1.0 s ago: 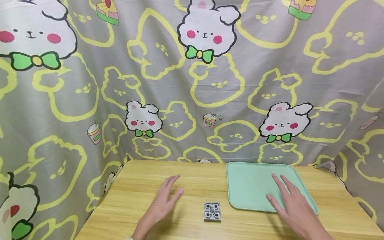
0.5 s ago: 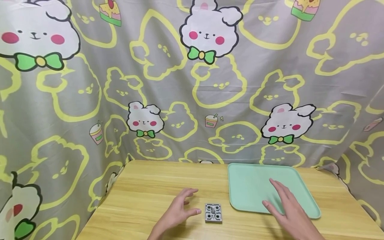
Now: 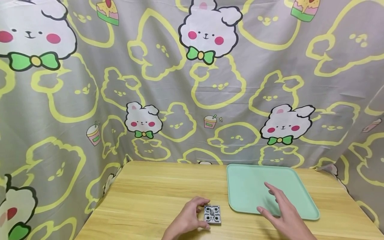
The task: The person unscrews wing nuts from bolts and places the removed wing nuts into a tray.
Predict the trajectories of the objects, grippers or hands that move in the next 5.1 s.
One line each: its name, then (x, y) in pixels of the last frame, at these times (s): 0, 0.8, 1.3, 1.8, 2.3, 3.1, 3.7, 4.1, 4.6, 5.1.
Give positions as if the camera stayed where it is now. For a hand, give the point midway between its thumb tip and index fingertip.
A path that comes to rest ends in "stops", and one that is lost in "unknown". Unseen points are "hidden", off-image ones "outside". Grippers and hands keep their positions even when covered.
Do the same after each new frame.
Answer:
gray square metal plate with bolt: (212, 215) (214, 216) (213, 210) (217, 200) (219, 196) (220, 196) (220, 194) (221, 193) (219, 192) (218, 191)
silver wing nut: (212, 213) (214, 213) (216, 208) (221, 202) (223, 196) (224, 197) (224, 196) (225, 194) (223, 192) (222, 191)
left hand: (211, 217) (212, 218) (215, 210) (219, 202) (221, 198) (222, 202) (222, 200) (223, 197) (222, 194) (220, 193)
right hand: (262, 195) (246, 198) (239, 197) (234, 194) (227, 197) (223, 198) stops

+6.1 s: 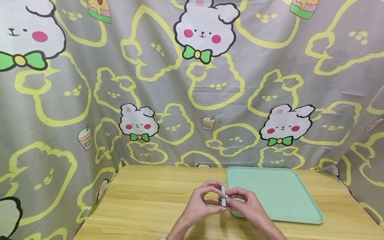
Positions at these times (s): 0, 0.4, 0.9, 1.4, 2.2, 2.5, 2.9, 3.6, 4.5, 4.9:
left hand: (226, 204) (224, 202) (221, 200) (219, 198) (226, 205) (225, 204) (223, 202) (220, 199) (224, 204) (225, 206)
right hand: (226, 198) (224, 201) (222, 206) (226, 196) (226, 198) (225, 198) (224, 200) (223, 207) (225, 196) (225, 198)

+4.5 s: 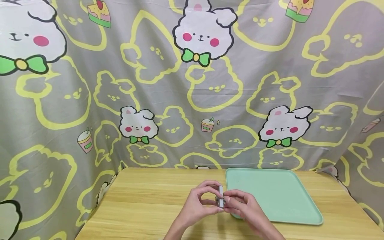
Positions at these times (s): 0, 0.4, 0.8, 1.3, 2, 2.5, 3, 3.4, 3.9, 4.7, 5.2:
left hand: (223, 205) (225, 207) (223, 205) (220, 201) (218, 199) (221, 205) (225, 209) (224, 207) (220, 202) stops
right hand: (225, 198) (225, 200) (224, 202) (222, 205) (223, 202) (224, 198) (225, 200) (224, 202) (222, 204) (221, 208) (225, 194)

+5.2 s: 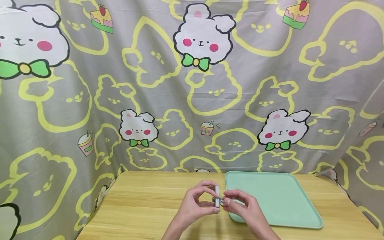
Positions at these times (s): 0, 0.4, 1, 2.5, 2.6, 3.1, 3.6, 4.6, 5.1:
right hand: (225, 197) (223, 202) (223, 203) (225, 197) (224, 199) (222, 203) (222, 206) (221, 212) (223, 197)

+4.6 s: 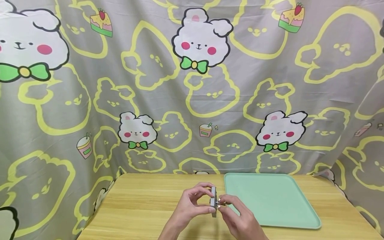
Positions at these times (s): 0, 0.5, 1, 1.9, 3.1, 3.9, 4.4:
left hand: (214, 204) (216, 206) (218, 207) (216, 206) (217, 206) (221, 210) (218, 208)
right hand: (220, 214) (222, 199) (221, 202) (219, 208) (223, 200) (222, 204) (221, 210)

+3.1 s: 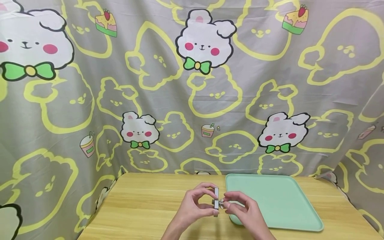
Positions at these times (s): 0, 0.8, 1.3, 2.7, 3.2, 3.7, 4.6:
right hand: (225, 200) (224, 205) (222, 211) (225, 201) (224, 205) (224, 205) (224, 214)

